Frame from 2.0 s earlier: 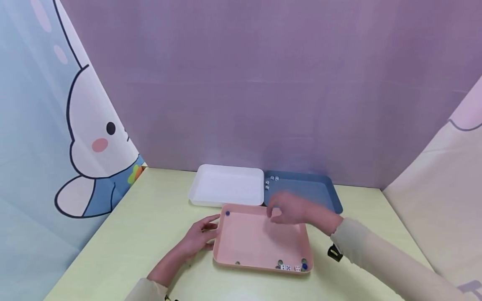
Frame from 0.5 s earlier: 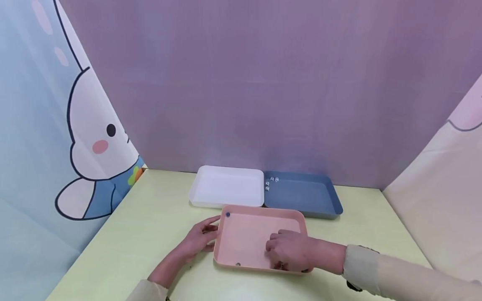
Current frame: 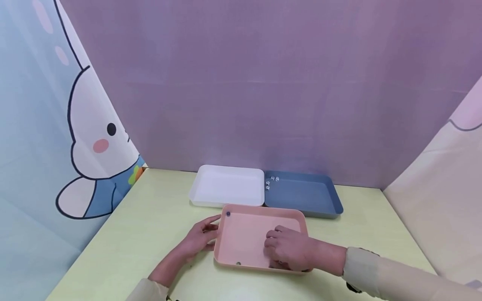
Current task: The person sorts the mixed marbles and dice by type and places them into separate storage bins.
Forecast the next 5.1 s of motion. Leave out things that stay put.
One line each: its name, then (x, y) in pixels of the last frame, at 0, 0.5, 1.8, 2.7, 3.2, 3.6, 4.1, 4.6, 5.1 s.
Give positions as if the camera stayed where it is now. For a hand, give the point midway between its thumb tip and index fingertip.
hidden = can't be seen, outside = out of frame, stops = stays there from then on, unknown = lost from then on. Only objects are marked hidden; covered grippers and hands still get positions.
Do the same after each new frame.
white die: hidden (277, 243) (284, 184) (286, 173) (286, 172) (285, 172) (284, 173) (280, 184) (280, 184)
right hand: (273, 261) (277, 243) (284, 187) (286, 174) stops

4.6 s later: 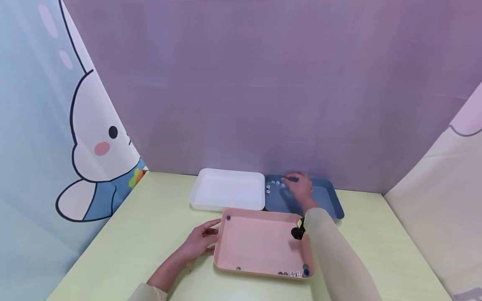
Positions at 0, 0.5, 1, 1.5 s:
right hand: (283, 179) (285, 180) (287, 187) (280, 200)

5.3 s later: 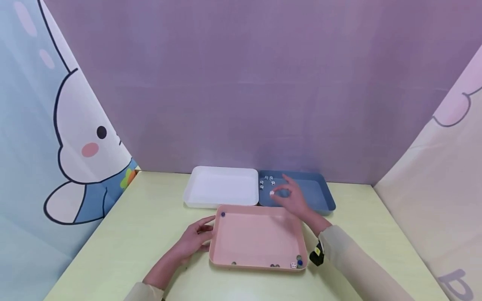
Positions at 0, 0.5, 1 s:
white die: (272, 193) (273, 181) (275, 176)
right hand: (271, 196) (272, 183) (274, 177)

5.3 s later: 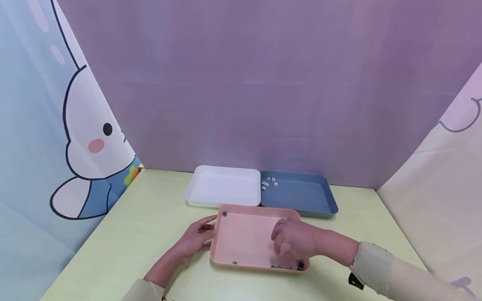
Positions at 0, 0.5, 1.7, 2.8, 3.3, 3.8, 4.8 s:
white die: (294, 267) (294, 267) (288, 263) (268, 226) (272, 198) (275, 182) (276, 174)
right hand: (279, 258) (292, 260) (283, 264) (267, 228) (271, 200) (273, 185) (275, 175)

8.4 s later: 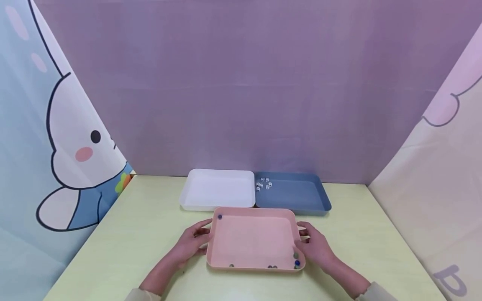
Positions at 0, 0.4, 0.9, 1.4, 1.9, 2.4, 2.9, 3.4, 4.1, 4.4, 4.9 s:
blue glass marble: (220, 217) (220, 217) (220, 217) (220, 217) (220, 217) hidden hidden hidden hidden (239, 210) (244, 197)
left hand: (211, 227) (211, 227) (211, 227) (213, 216) (215, 212) (220, 203) (223, 201) (226, 208) (227, 217) (238, 212) (244, 196)

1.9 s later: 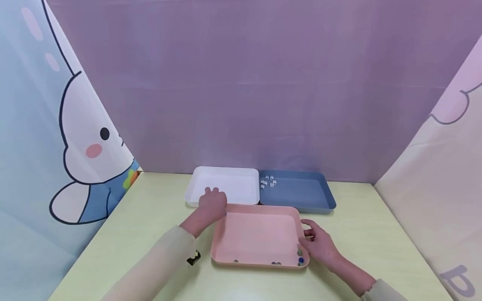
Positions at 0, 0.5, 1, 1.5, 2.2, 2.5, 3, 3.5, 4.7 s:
blue glass marble: (225, 214) hidden hidden hidden hidden (243, 208) (249, 194) (256, 184) (256, 199)
left hand: (220, 209) (225, 200) (228, 199) (230, 205) (232, 214) (242, 209) (249, 193) (254, 184) (255, 189)

